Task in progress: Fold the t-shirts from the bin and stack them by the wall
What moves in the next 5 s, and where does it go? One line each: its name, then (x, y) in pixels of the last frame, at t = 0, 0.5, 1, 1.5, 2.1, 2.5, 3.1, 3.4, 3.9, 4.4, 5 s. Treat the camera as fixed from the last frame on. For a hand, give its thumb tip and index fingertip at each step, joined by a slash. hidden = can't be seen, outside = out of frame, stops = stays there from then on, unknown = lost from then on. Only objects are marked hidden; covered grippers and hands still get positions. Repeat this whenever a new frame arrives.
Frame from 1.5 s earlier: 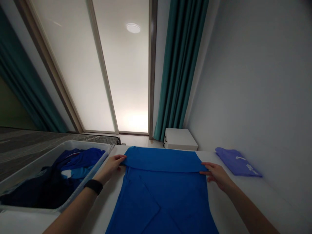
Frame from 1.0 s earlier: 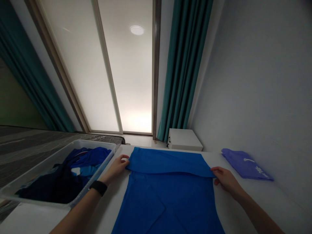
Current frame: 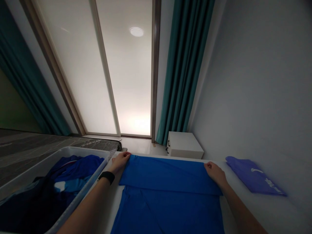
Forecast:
blue marathon t-shirt: (170, 197) (170, 195) (171, 194) (171, 194) (169, 198) (170, 199) (171, 200) (171, 198) (170, 197) (169, 200) (167, 203)
left hand: (129, 155)/(131, 156) (130, 156)/(131, 156) (131, 157)/(134, 156) (128, 154)/(130, 155) (131, 156)/(130, 153) (130, 156)/(130, 154) (125, 163)/(127, 161) (130, 154)/(129, 155) (131, 153)/(131, 156) (143, 161)/(145, 154) (141, 169)/(143, 160)
right hand: (205, 164)/(205, 169) (204, 164)/(205, 168) (205, 165)/(206, 169) (208, 164)/(208, 168) (209, 170)/(208, 166) (213, 176)/(211, 172) (214, 180)/(210, 178) (215, 180)/(212, 175) (189, 173)/(190, 164) (191, 172)/(191, 163) (215, 182)/(211, 176)

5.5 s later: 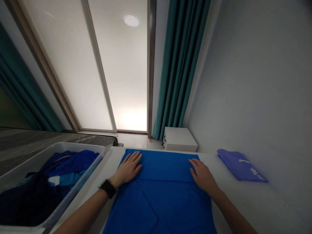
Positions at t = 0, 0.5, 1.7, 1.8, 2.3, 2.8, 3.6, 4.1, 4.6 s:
left hand: (139, 164)/(141, 154) (123, 158)/(121, 165) (145, 169)/(148, 157) (150, 169)/(153, 157) (133, 161)/(132, 153) (122, 150)/(125, 149) (123, 149)/(125, 150) (127, 149)/(129, 149) (127, 150)/(127, 150)
right hand: (194, 168)/(190, 160) (208, 171)/(204, 166) (185, 167)/(182, 159) (177, 165)/(175, 157) (190, 166)/(192, 158) (192, 166)/(194, 158) (192, 166)/(194, 158) (199, 159)/(196, 154) (198, 156)/(196, 156)

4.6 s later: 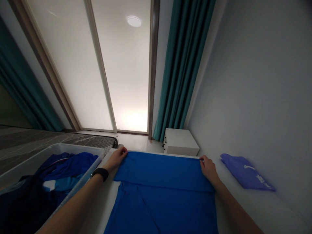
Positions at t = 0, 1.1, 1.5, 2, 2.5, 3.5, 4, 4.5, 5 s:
blue marathon t-shirt: (164, 194) (165, 230) outside outside outside outside (166, 227) (166, 226) (168, 225)
left hand: (127, 153)/(128, 153) (113, 163)/(113, 161) (97, 198)/(98, 193) (91, 226)/(93, 225) (90, 227)/(91, 225) (100, 203)/(101, 208) (117, 177)/(117, 181) (118, 178)/(116, 183) (122, 180)/(119, 184)
right hand: (201, 161)/(199, 160) (224, 175)/(220, 173) (239, 213)/(232, 204) outside outside (163, 231)/(151, 221) (132, 199)/(126, 197) stops

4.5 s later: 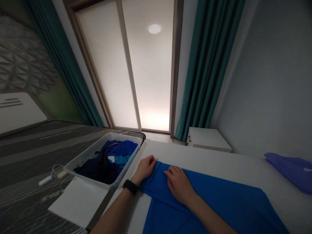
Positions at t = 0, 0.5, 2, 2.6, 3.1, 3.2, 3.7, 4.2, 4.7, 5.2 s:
blue marathon t-shirt: (204, 205) (205, 203) (203, 204) (204, 205) (204, 206) (204, 206) (201, 211) (201, 211) (197, 194) (198, 194)
left hand: (155, 161)/(154, 165) (160, 162)/(157, 165) (149, 158)/(151, 154) (150, 161)/(152, 156) (167, 172)/(172, 161) (169, 177)/(173, 164) (167, 178)/(169, 164) (167, 175)/(169, 163) (167, 162)/(168, 153) (194, 169)/(194, 159)
right hand: (170, 178)/(164, 176) (170, 178)/(164, 176) (169, 178)/(163, 172) (167, 178)/(162, 170) (173, 182)/(171, 169) (178, 183)/(177, 169) (215, 192)/(215, 177) (233, 190)/(229, 177) (224, 174)/(221, 164) (197, 170)/(196, 160)

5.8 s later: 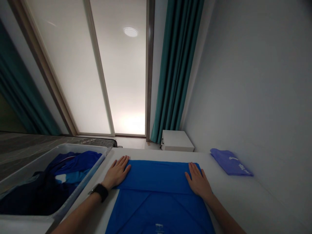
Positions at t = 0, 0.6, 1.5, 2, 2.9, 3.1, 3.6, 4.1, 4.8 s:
blue marathon t-shirt: (160, 197) (160, 197) (160, 199) (159, 198) (161, 198) (161, 197) (161, 196) (162, 210) (163, 226)
left hand: (130, 166)/(129, 158) (147, 172)/(149, 160) (123, 160)/(125, 158) (121, 160)/(121, 161) unknown
right hand: (185, 173)/(189, 164) (173, 173)/(175, 162) (190, 171)/(190, 163) (195, 164)/(194, 164) (195, 164)/(194, 166) (196, 164)/(194, 165) (201, 163)/(198, 164) (216, 174)/(212, 173) outside

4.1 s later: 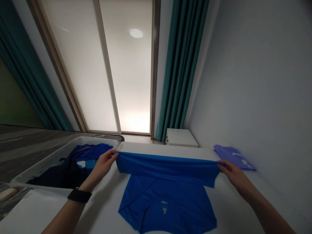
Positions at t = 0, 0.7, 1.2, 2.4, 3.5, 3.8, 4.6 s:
blue marathon t-shirt: (167, 190) (168, 203) (166, 206) (168, 208) (161, 195) (158, 195) (165, 178)
left hand: (120, 154)/(119, 155) (96, 203)/(101, 201) (94, 219)/(97, 219) (115, 200)/(122, 189) (112, 193)/(119, 185) (140, 193)/(146, 178) (149, 178)/(152, 165)
right hand: (217, 164)/(214, 164) (239, 225)/(233, 220) outside (137, 208)/(133, 193) (127, 189)/(127, 176) (155, 191)/(158, 176) (177, 177)/(177, 166)

